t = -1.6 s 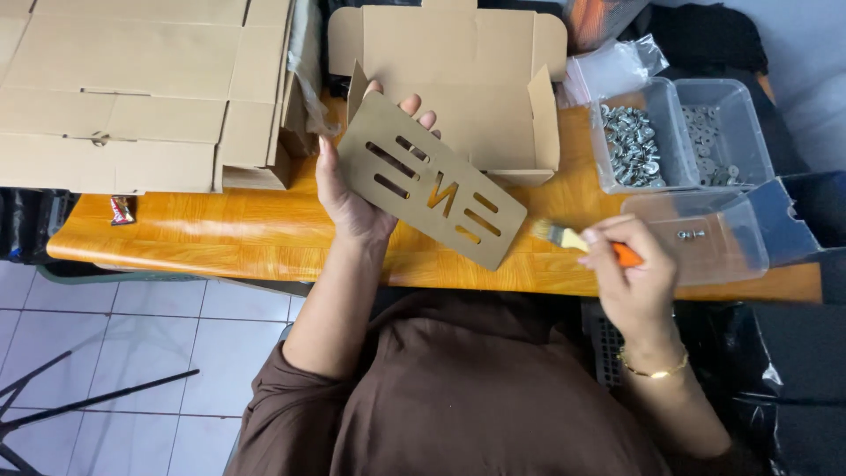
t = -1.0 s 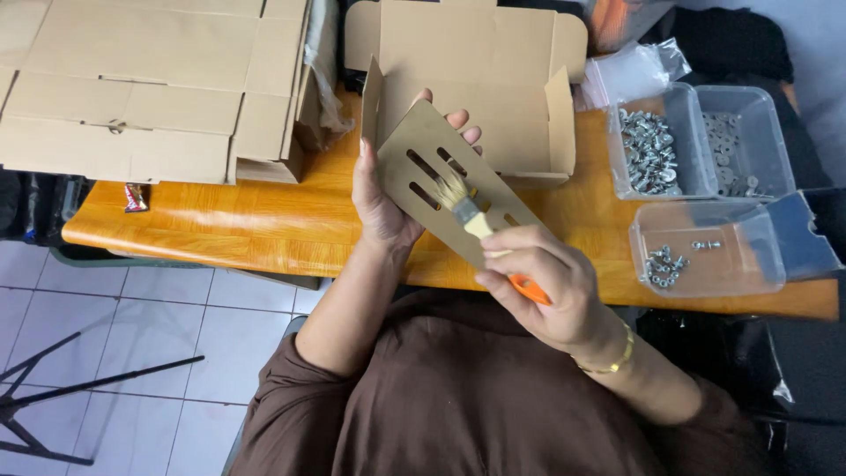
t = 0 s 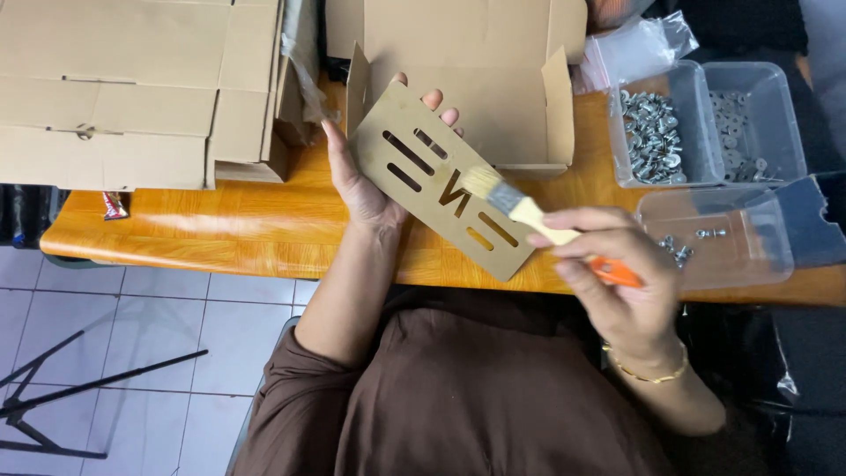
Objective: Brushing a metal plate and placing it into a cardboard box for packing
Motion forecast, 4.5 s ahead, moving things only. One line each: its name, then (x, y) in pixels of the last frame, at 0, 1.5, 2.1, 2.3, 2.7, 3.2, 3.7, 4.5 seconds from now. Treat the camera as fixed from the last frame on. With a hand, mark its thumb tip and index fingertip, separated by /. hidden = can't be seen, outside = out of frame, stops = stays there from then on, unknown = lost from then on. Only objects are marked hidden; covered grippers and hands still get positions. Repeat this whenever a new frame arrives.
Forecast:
paintbrush with orange-tipped handle: (551, 227) (607, 260) (569, 233) (511, 235) (503, 244) (494, 260) (516, 225) (541, 210)
right hand: (564, 262)/(558, 257) (608, 247)/(604, 257) (580, 255)/(569, 249) (518, 266)/(515, 262) (514, 282)/(503, 272) (504, 293)/(494, 286) (523, 255)/(517, 248) (549, 234)/(533, 227)

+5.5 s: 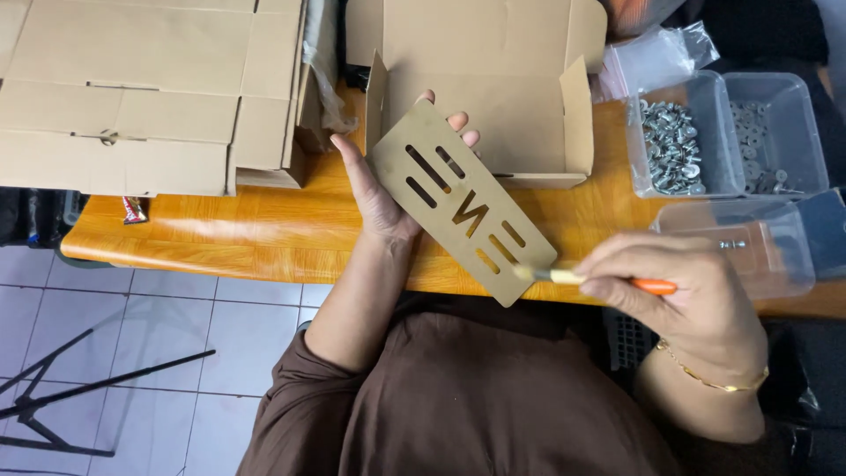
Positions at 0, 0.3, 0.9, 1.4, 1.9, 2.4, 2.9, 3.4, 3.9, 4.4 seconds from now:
slotted metal plate with N cutout: (461, 204) (456, 204) (465, 204) (463, 202) (460, 204) (467, 204) (468, 204) (468, 203) (465, 199) (483, 204)
paintbrush with orange-tipped handle: (592, 279) (451, 173) (492, 183) (578, 288) (521, 232) (539, 247) (611, 290) (657, 271) (595, 168) (595, 168)
left hand: (332, 141)/(428, 100) (331, 141)/(426, 102) (331, 140)/(430, 99) (334, 137)/(430, 98) (335, 139)/(428, 101) (344, 137)/(434, 102) (341, 133)/(433, 100) (340, 134)/(431, 100) (311, 133)/(404, 101) (392, 160)/(401, 127)
right hand: (586, 289)/(581, 286) (462, 201)/(462, 190) (511, 209)/(505, 202) (576, 295)/(572, 296) (530, 239)/(516, 234) (554, 274)/(547, 269) (630, 299)/(613, 293) (666, 276)/(658, 272) (637, 217)/(632, 187) (541, 259)/(537, 233)

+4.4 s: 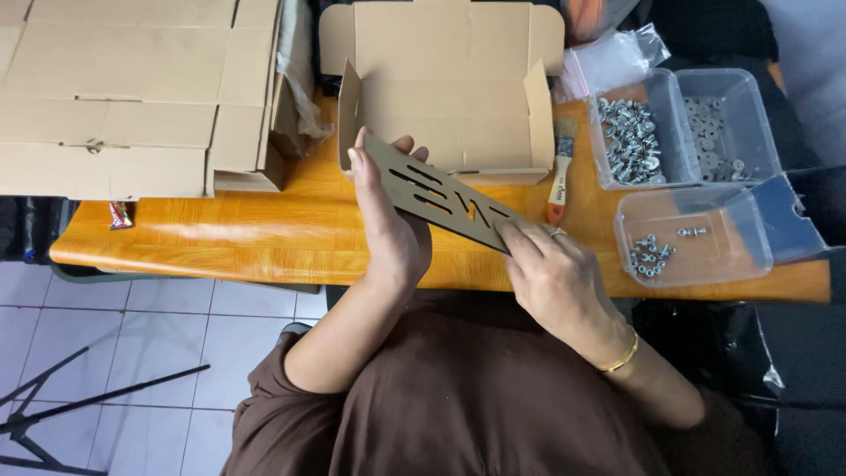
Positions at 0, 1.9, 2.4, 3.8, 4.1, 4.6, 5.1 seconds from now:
slotted metal plate with N cutout: (443, 198) (638, 118) (506, 70) (431, 149) (430, 145) (435, 146) (438, 146)
right hand: (502, 249)/(497, 225) (600, 198)/(605, 190) (576, 93)/(575, 67) (458, 147)/(462, 121) (459, 150)/(463, 132) (455, 146)/(465, 133) (451, 154)/(458, 150)

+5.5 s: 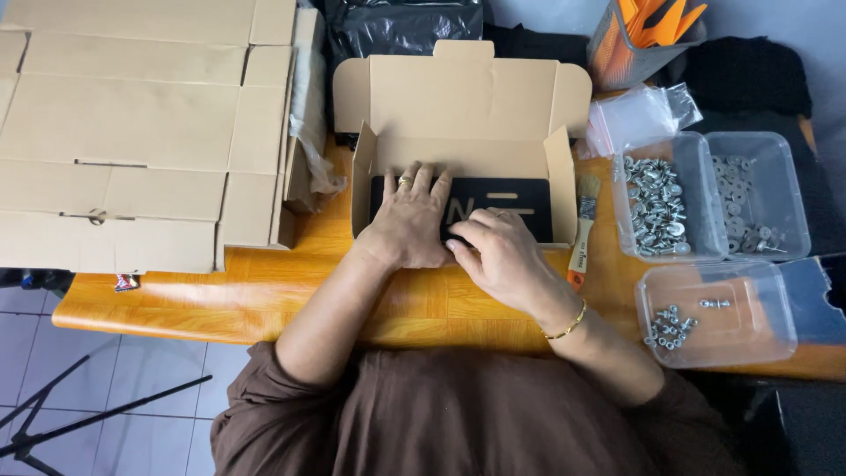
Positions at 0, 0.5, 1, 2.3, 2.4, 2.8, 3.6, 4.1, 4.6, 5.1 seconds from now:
left hand: (455, 262)/(445, 178) (464, 258)/(451, 190) (458, 264)/(454, 203) (462, 263)/(453, 190) (464, 265)/(447, 177) (472, 263)/(449, 179) (473, 260)/(452, 189) (433, 215)/(410, 185) (440, 217)/(428, 178) (440, 219)/(430, 179)
right hand: (450, 245)/(451, 232) (475, 212)/(497, 178) (476, 217)/(495, 197) (464, 235)/(471, 234) (479, 217)/(487, 210) (489, 207)/(497, 189) (469, 215)/(484, 207) stops

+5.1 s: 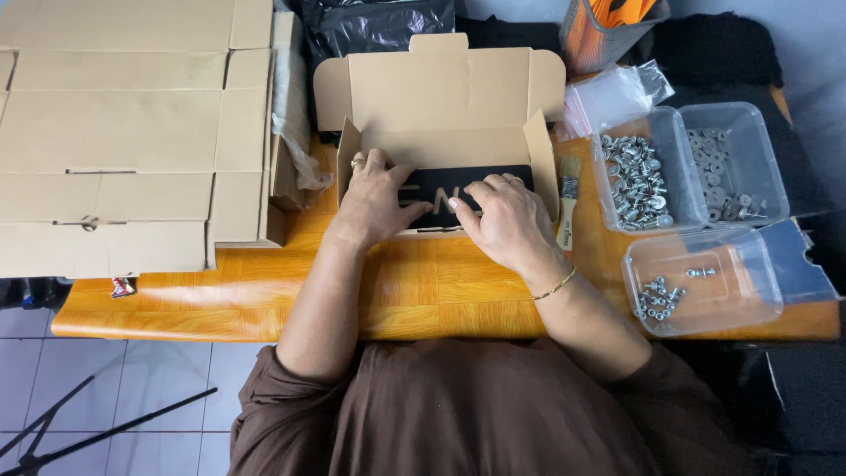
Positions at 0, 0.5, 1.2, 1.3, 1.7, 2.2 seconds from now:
left hand: (426, 210)/(414, 171) (418, 172)/(409, 141) (426, 250)/(423, 181) (432, 261)/(425, 178) (375, 240)/(383, 186) (379, 243)/(385, 191)
right hand: (452, 203)/(467, 191) (464, 186)/(469, 178) (464, 195)/(481, 189) (469, 196)/(482, 179) (497, 254)/(497, 226) (487, 241)/(480, 237)

